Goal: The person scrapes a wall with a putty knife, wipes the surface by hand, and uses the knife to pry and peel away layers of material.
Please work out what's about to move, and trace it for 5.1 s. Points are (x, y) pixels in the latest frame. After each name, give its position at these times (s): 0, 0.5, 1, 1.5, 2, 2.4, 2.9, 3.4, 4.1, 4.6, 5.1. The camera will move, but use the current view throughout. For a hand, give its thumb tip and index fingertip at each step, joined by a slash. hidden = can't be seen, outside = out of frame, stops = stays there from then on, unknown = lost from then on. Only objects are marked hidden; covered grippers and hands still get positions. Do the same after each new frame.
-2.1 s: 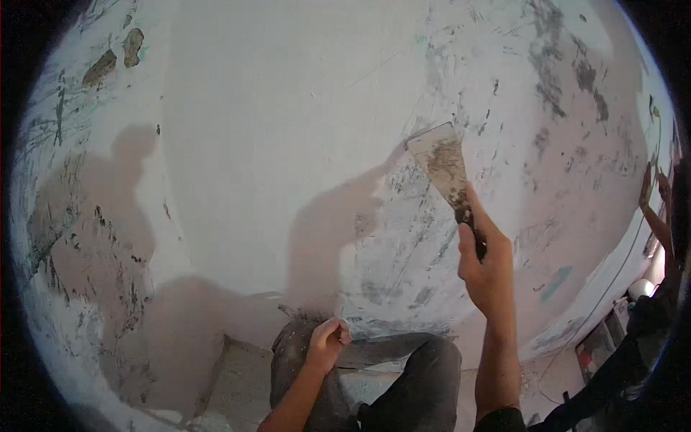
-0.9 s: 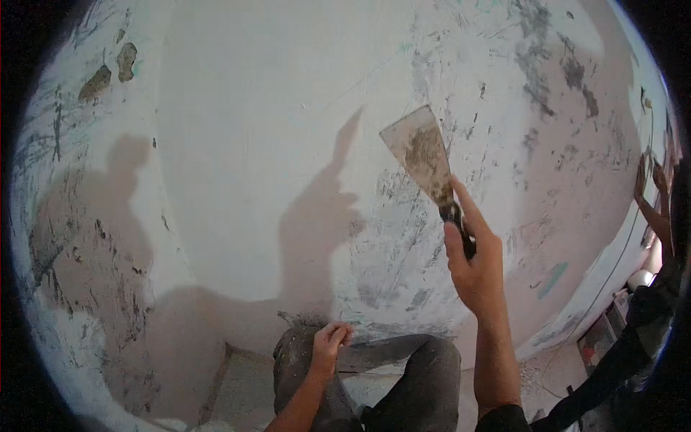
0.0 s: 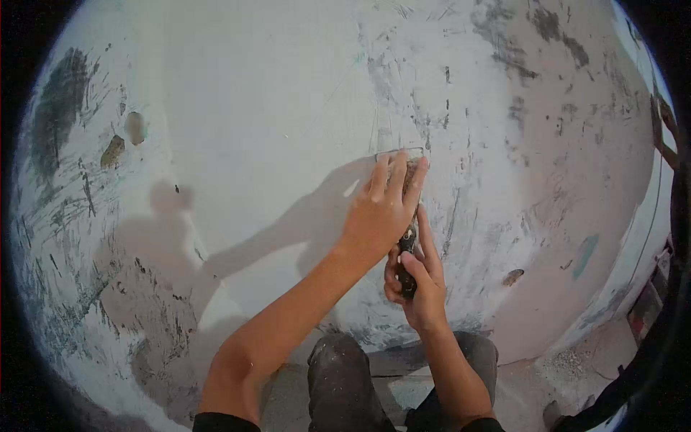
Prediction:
metal putty knife with black handle: (406, 211) (401, 203) (397, 204) (395, 196) (400, 187) (403, 184) (406, 180) (401, 182) (402, 158) (478, 328) (480, 348)
left hand: (398, 194)/(420, 160) (395, 188)/(419, 153) (394, 185)/(414, 148) (395, 182)/(413, 148) (397, 170)/(414, 135) (398, 167)/(416, 130) (398, 165)/(415, 125) (394, 159)/(411, 122) (398, 143)/(415, 106) (425, 221)/(439, 183) (393, 209)/(423, 181)
right hand: (406, 248)/(418, 212) (397, 242)/(410, 209) (394, 237)/(406, 206) (391, 234)/(405, 203) (397, 221)/(411, 192) (402, 219)/(414, 187) (405, 216)/(417, 180) unknown

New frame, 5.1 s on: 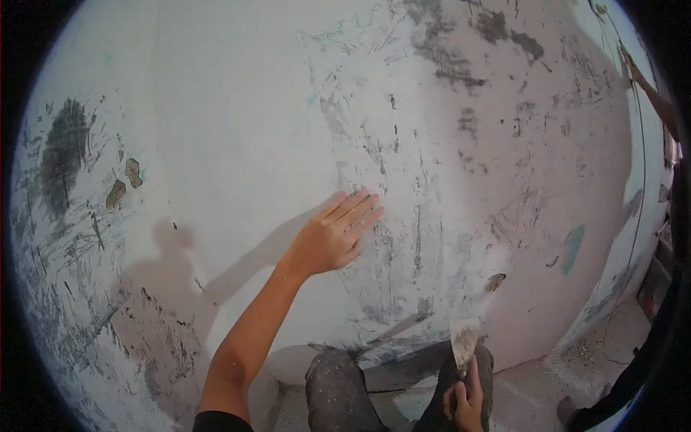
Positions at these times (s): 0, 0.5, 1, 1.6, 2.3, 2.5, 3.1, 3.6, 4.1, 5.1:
metal putty knife with black handle: (463, 354) (351, 218) (353, 219) (397, 372) (411, 346) (408, 348) (405, 350) (411, 352) (387, 357) (332, 289)
left hand: (354, 232)/(377, 205) (325, 230)/(340, 189) (327, 233)/(336, 190) (384, 350)/(381, 335) (375, 351)/(378, 343) (376, 355)/(376, 343) (377, 355)/(377, 344) (380, 357)/(375, 343) (394, 364)/(405, 353) (328, 293)/(343, 312)
right hand: (460, 378)/(470, 356) (350, 254)/(368, 218) (354, 263)/(372, 223) (413, 376)/(416, 353) (446, 350)/(445, 341) (439, 353)/(437, 344) (433, 356)/(431, 346) (434, 356)/(431, 350) (400, 381)/(419, 345) (416, 361)/(426, 337)

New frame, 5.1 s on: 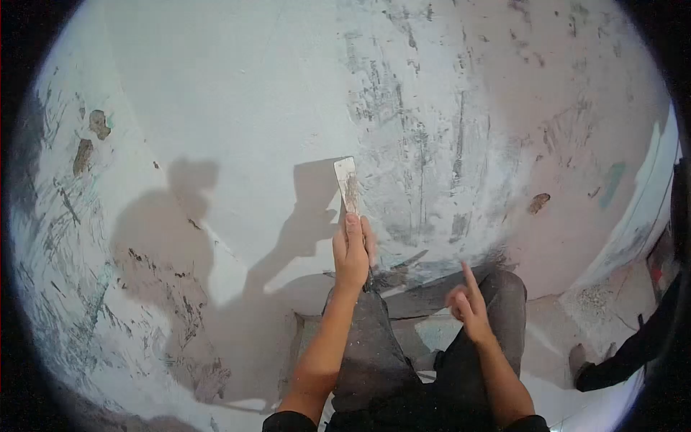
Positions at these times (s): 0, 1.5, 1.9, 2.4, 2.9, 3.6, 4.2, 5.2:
metal putty knife with black handle: (351, 205) (364, 212) (359, 214) (355, 204) (350, 191) (340, 154) (337, 127) (318, 73)
left hand: (345, 211)/(367, 235) (330, 148)/(344, 181) (315, 148)/(334, 190) (310, 131)/(329, 174) (304, 113)/(321, 158) (295, 61)/(304, 102) (298, 26)/(304, 74) outside/(288, 6)
right hand: (453, 293)/(462, 263) (365, 260)/(366, 233) (360, 260)/(362, 236) (356, 253)/(359, 227) (351, 239)/(351, 215) (335, 204)/(340, 172) (335, 181)/(340, 150) (316, 127)/(324, 92)

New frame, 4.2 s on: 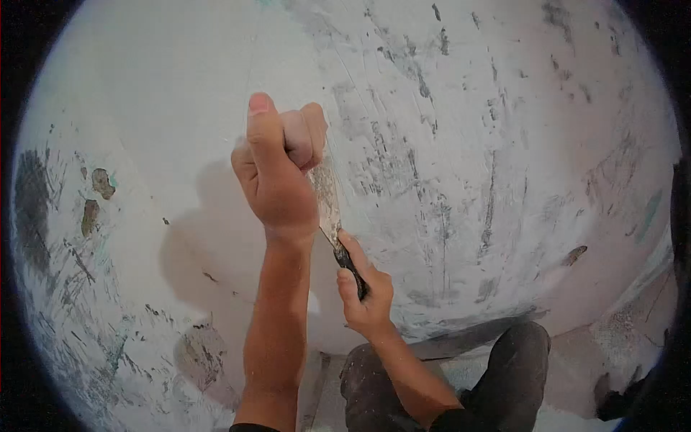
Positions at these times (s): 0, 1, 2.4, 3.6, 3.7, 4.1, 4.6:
metal putty knife with black handle: (330, 221) (294, 159) (555, 318) (517, 371) (511, 370) (489, 335) (429, 274)
left hand: (250, 102)/(274, 166) (225, 4)/(234, 72) (261, 73)/(224, 49) (454, 394)/(482, 389) (431, 374)/(448, 365) (427, 336)/(436, 317) (425, 290)/(432, 276)
right hand: (339, 270)/(344, 231) (308, 216)/(315, 169) (529, 355)/(543, 331) (518, 395)/(538, 371) (512, 393)/(534, 369) (481, 370)/(504, 333) (434, 328)/(453, 283)

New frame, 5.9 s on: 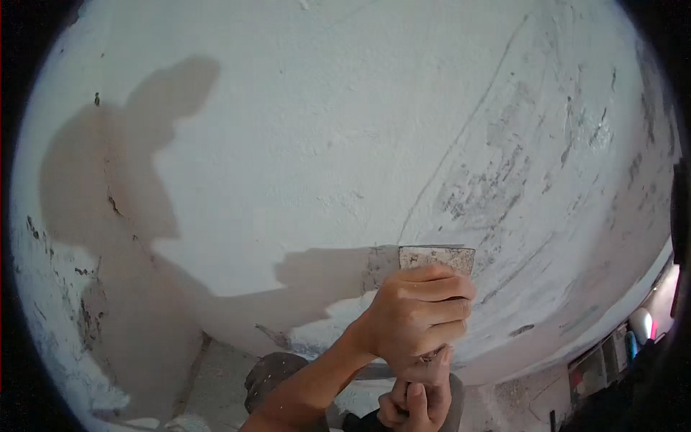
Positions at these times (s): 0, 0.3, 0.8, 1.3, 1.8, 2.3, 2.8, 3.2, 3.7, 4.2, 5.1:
metal putty knife with black handle: (430, 322) (429, 316) (428, 324) (436, 317) (440, 311) (434, 314) (433, 322) (430, 321) (428, 312) (430, 314) (424, 364)
left hand: (445, 351)/(447, 328) (451, 347)/(451, 324) (452, 348)/(449, 327) (467, 342)/(455, 323) (472, 337)/(461, 317) (460, 341)/(459, 319) (457, 343)/(454, 325) (455, 342)/(452, 326) (451, 338)/(448, 322) (454, 336)/(452, 319) (419, 368)/(451, 333)
right hand: (410, 381)/(438, 339) (412, 379)/(439, 336) (409, 381)/(431, 341) (418, 381)/(417, 357) (422, 372)/(431, 341) (425, 374)/(443, 331) (420, 381)/(444, 335) (414, 380)/(439, 333) (410, 377)/(428, 333) (414, 376)/(434, 328) (423, 409)/(442, 372)

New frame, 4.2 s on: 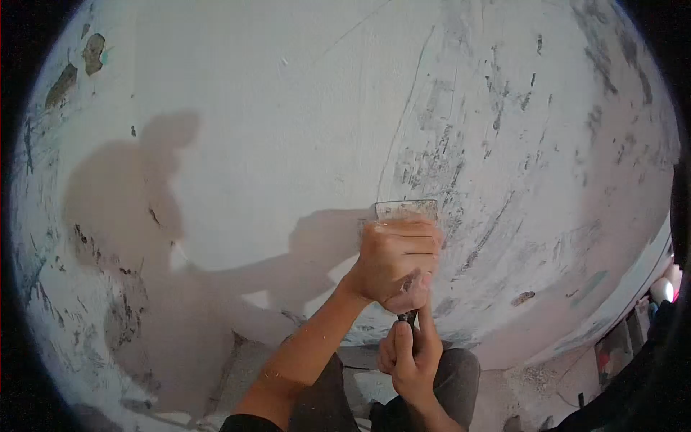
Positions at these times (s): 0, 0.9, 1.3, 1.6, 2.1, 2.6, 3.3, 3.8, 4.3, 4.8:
metal putty knife with black handle: (407, 268) (421, 325) (460, 362) (486, 362) (438, 336) (399, 276) (397, 275) (396, 268) (395, 272) (394, 275)
left hand: (424, 282)/(422, 268) (401, 313)/(426, 283) (318, 238)/(284, 180) (275, 204)/(232, 150) (408, 333)/(432, 313) (401, 270)/(433, 239) (395, 267)/(432, 235) (395, 261)/(426, 234) (393, 258)/(429, 227) (390, 262)/(423, 228)
right hand: (401, 324)/(419, 286) (422, 368)/(438, 333) (448, 393)/(467, 369) (462, 394)/(484, 368) (429, 373)/(457, 334) (386, 324)/(409, 283) (382, 320)/(402, 281) (380, 314)/(399, 278) stops

